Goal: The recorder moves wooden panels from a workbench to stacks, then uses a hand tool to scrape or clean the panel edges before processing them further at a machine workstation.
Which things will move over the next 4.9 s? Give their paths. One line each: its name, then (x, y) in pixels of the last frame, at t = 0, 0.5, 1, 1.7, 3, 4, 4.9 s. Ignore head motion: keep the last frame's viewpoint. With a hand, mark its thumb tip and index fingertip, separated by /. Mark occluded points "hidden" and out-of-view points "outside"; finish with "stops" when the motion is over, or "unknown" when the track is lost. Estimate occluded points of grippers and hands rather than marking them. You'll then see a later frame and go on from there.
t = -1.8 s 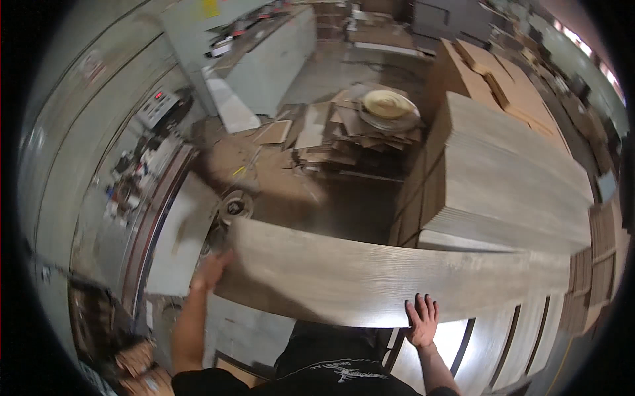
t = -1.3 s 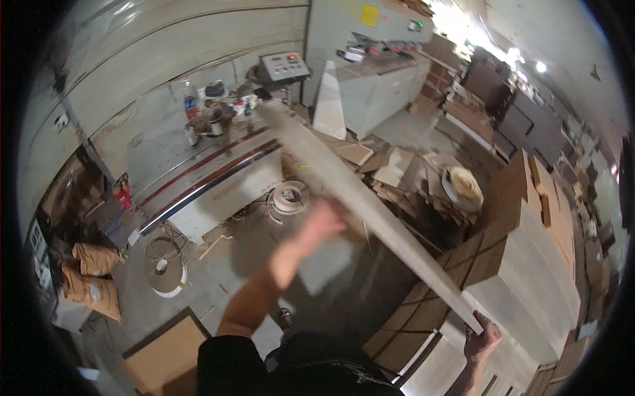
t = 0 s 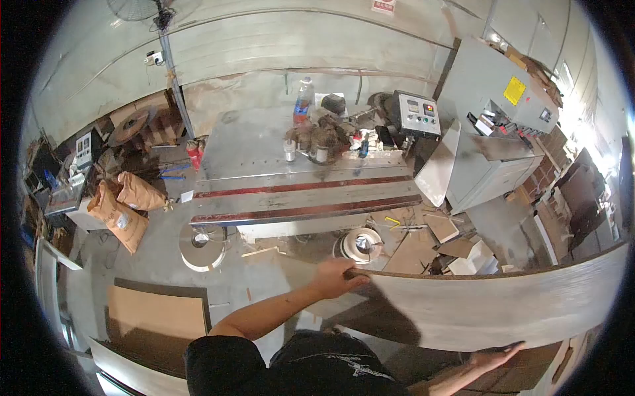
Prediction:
long grey wood-grain panel: (486, 309) (389, 262) (378, 225) (381, 203) (394, 200) (373, 196) (374, 198)
left hand: (367, 278)/(350, 271) (335, 216)/(327, 211) (295, 180)/(280, 174) (305, 174)/(294, 165) stops
right hand: (524, 345)/(522, 332) (450, 291)/(440, 284) (444, 261)/(433, 258) (444, 229)/(437, 231) (411, 192)/(423, 185) stops

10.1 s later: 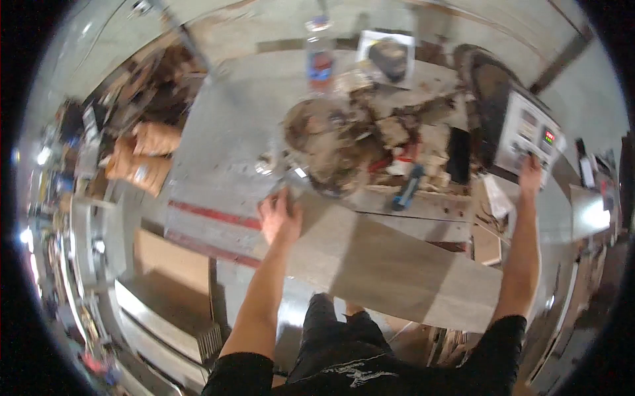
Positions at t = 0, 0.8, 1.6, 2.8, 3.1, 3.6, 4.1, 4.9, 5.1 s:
long grey wood-grain panel: (397, 267) (398, 268) (393, 255) (391, 258) (383, 253) (381, 250) (373, 250) (366, 253) (336, 247)
left hand: (285, 211)/(271, 192) (292, 208)/(278, 189) (295, 212)/(279, 189) (312, 220)/(292, 194) (307, 214)/(287, 188) (299, 216)/(280, 190) (284, 211)/(265, 186) unknown
right hand: (511, 154)/(513, 149) (471, 315)/(482, 318) (490, 308)/(493, 312) (497, 309)/(496, 306) (498, 307)/(496, 304) (500, 304)/(500, 301) (497, 295)/(503, 302) (479, 302)/(475, 297) (476, 306)/(471, 299)

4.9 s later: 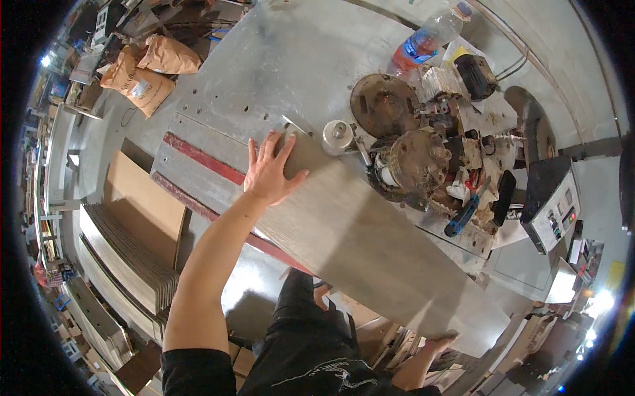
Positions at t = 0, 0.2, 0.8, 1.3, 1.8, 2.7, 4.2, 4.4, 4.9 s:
long grey wood-grain panel: (369, 247) (362, 242) (338, 229) (322, 220) (311, 213) (309, 213) (291, 201) (287, 196) (281, 182)
right hand: (457, 333)/(454, 326) (453, 336)/(449, 327) (432, 336)/(434, 332) (419, 342)/(415, 332) (401, 344)/(399, 333) (373, 330)/(363, 317) (358, 356)/(402, 352) (356, 353)/(400, 348) (348, 345)/(393, 342)

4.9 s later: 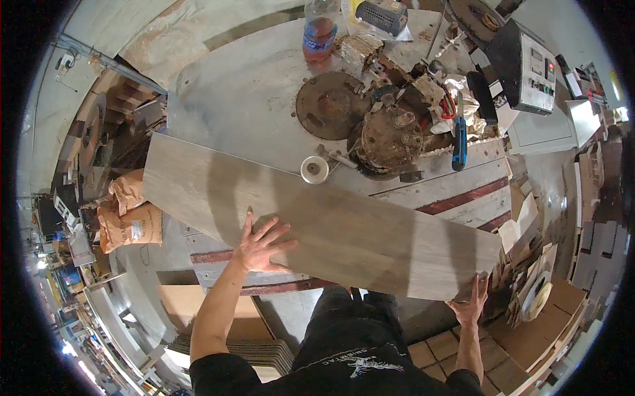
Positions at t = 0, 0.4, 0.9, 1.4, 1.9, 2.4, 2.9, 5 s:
long grey wood-grain panel: (303, 224) (293, 222) (285, 218) (301, 219) (290, 215) (274, 212) (260, 206) (217, 198)
left hand: (287, 270)/(294, 243) (275, 264)/(280, 237) (252, 257)/(259, 229) (341, 285)/(352, 256) (322, 278)/(333, 248) (302, 276)/(313, 246) (282, 266)/(292, 237) (266, 270)/(270, 235)
right hand: (445, 302)/(478, 275) (437, 300)/(470, 274) (425, 301)/(455, 277) (415, 297)/(442, 273) (407, 299)/(436, 268) (392, 298)/(418, 267) (372, 299)/(399, 269) (558, 106)/(550, 105)

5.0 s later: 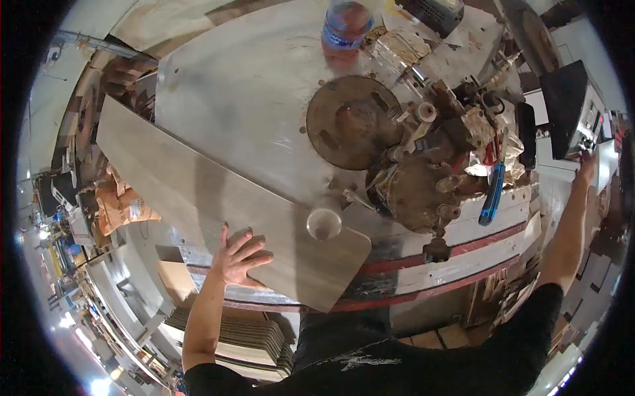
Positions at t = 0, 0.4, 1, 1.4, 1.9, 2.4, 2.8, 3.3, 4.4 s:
long grey wood-grain panel: (213, 210) (202, 190) (203, 170) (201, 174) (200, 191) (204, 195) (208, 198) (212, 197) (196, 276)
left hand: (266, 287)/(271, 256) (256, 273)/(261, 241) (149, 138)/(138, 146) (137, 142)/(148, 138) (136, 183)/(148, 181) (136, 208)/(151, 199) (138, 222)/(155, 227) (146, 221)/(159, 233) (94, 240)/(101, 225)
right hand: (593, 152)/(585, 146) (358, 292)/(379, 264) (283, 283)/(302, 260) (278, 283)/(296, 255) (294, 278)/(305, 250) (241, 269)/(262, 241) (236, 257)/(259, 228) (243, 251)/(267, 224) (295, 265)/(298, 251)

